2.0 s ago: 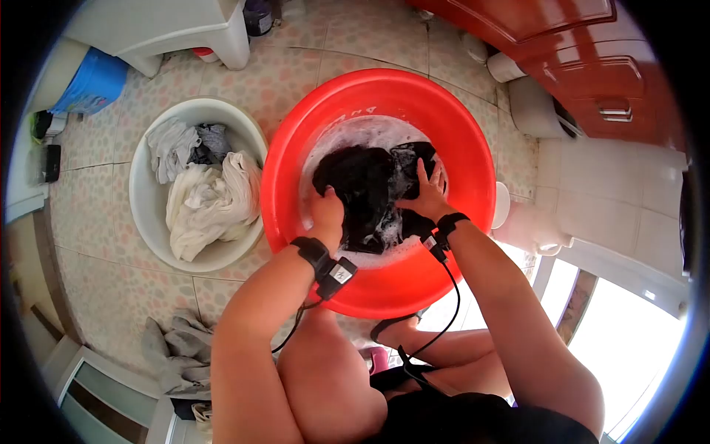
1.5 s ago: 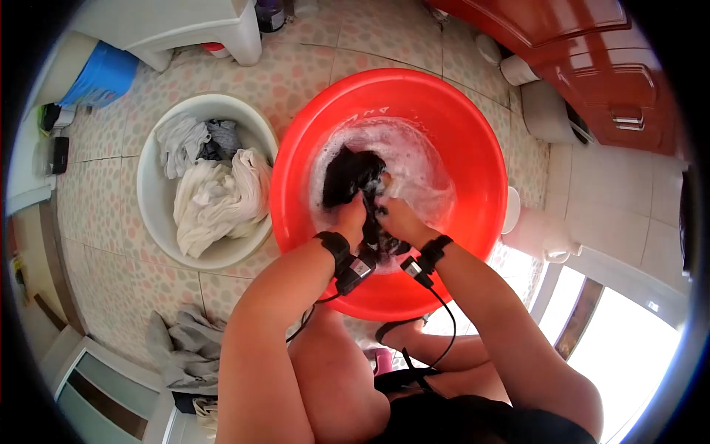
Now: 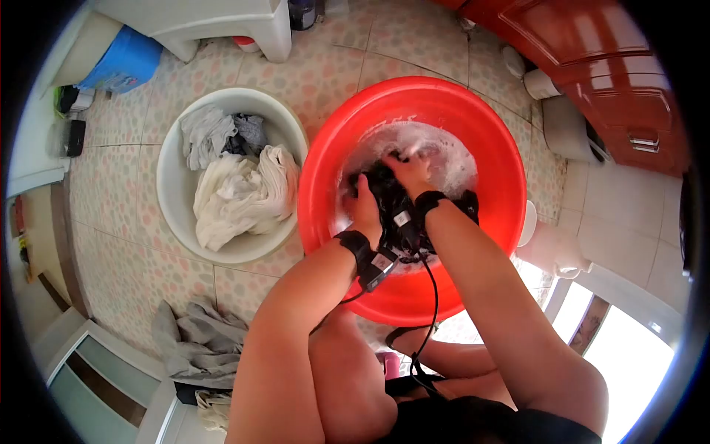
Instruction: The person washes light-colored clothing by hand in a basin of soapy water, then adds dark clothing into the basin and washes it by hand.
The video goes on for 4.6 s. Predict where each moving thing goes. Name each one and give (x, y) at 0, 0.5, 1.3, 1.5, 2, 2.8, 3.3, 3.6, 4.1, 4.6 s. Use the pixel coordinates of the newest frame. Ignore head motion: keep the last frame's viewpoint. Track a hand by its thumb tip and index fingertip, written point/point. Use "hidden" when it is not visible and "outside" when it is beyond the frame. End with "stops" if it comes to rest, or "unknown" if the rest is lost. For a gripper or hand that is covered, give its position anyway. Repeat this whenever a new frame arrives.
black garment: (390, 200) (450, 226) (448, 221) (404, 210) (391, 207) (392, 208) (400, 210) (395, 202) (395, 212) (388, 208)
left hand: (362, 174)/(372, 174) (384, 172)/(399, 180) (373, 165)/(389, 182) (393, 178)/(405, 183) (371, 162)/(387, 170) (376, 174)/(385, 179) (384, 166)/(400, 175) (379, 172)/(382, 179) (387, 164)/(397, 167) (368, 161)/(379, 166)
right hand: (391, 162)/(409, 147) (390, 189)/(388, 194) (379, 200)/(385, 198) (404, 173)/(407, 173) (391, 189)/(393, 175) (395, 179)/(404, 167) (403, 167)/(410, 170) (408, 171)/(419, 162) (391, 166)/(399, 167) (388, 180)/(393, 168)

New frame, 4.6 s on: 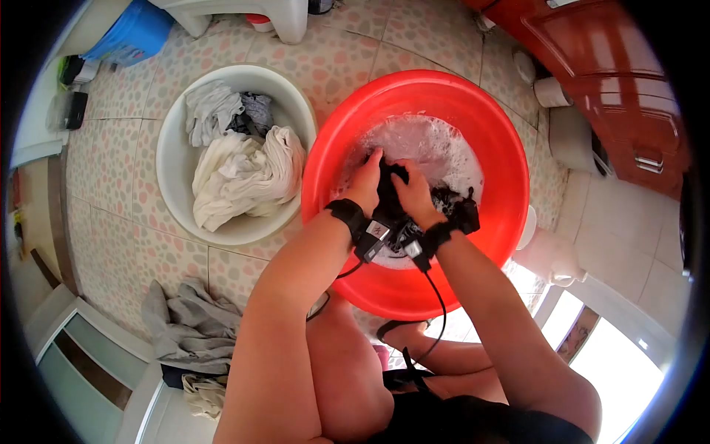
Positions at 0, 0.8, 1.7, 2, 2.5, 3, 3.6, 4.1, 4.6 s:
black garment: (390, 200) (392, 194) (390, 199) (393, 205) (403, 188) (429, 182) (488, 183) (448, 142) (418, 174)
left hand: (374, 151)/(385, 157) (369, 157)/(380, 165) (381, 154)/(392, 161) (384, 160)/(400, 165) (373, 162)/(380, 166) (389, 166)/(401, 178) (459, 129)/(475, 135) (467, 192)/(440, 184) (401, 192)/(390, 201)
right hand: (394, 171)/(399, 160) (398, 164)/(404, 159) (399, 173)/(402, 166) (393, 164)/(395, 166) (402, 158)/(432, 141) (461, 138)/(464, 132) (552, 200)/(531, 176) (463, 222)/(445, 213) (443, 210)/(459, 185)

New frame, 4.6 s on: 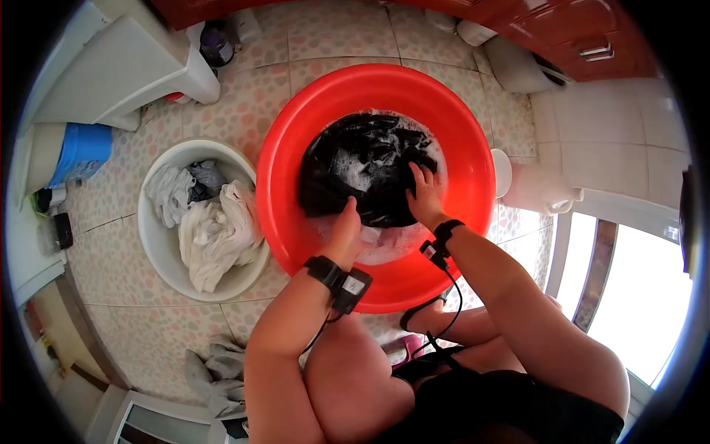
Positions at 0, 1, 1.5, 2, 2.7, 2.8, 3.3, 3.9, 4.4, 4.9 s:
black garment: (368, 169) (375, 153) (367, 165) (368, 168) (349, 176) (350, 174) (366, 164) (369, 169) stops
left hand: (356, 193)/(355, 204) (347, 205)/(354, 210) (357, 194)/(373, 202) (346, 211)/(354, 215) (357, 196)/(374, 194) (366, 199)/(378, 201) (382, 215)/(383, 221) (355, 207)/(366, 212) (377, 203)/(388, 207) (354, 209)/(357, 220)
right hand: (409, 191)/(413, 161) (390, 189)/(404, 186) (367, 220)/(375, 208) (392, 191)/(405, 182) (369, 216)/(373, 194) (366, 203)/(373, 186) (383, 171)/(388, 171) (395, 216)/(383, 196) (397, 191)/(394, 192) (403, 196)/(431, 186)

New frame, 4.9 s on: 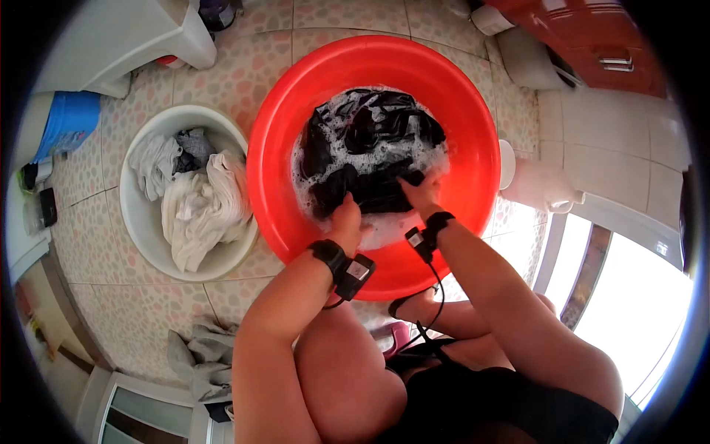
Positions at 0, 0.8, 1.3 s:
left hand: (350, 188)/(352, 199) (347, 197)/(352, 200) (362, 188)/(369, 188)
right hand: (402, 178)/(432, 170) (404, 187)/(426, 165) (369, 195)/(376, 190)

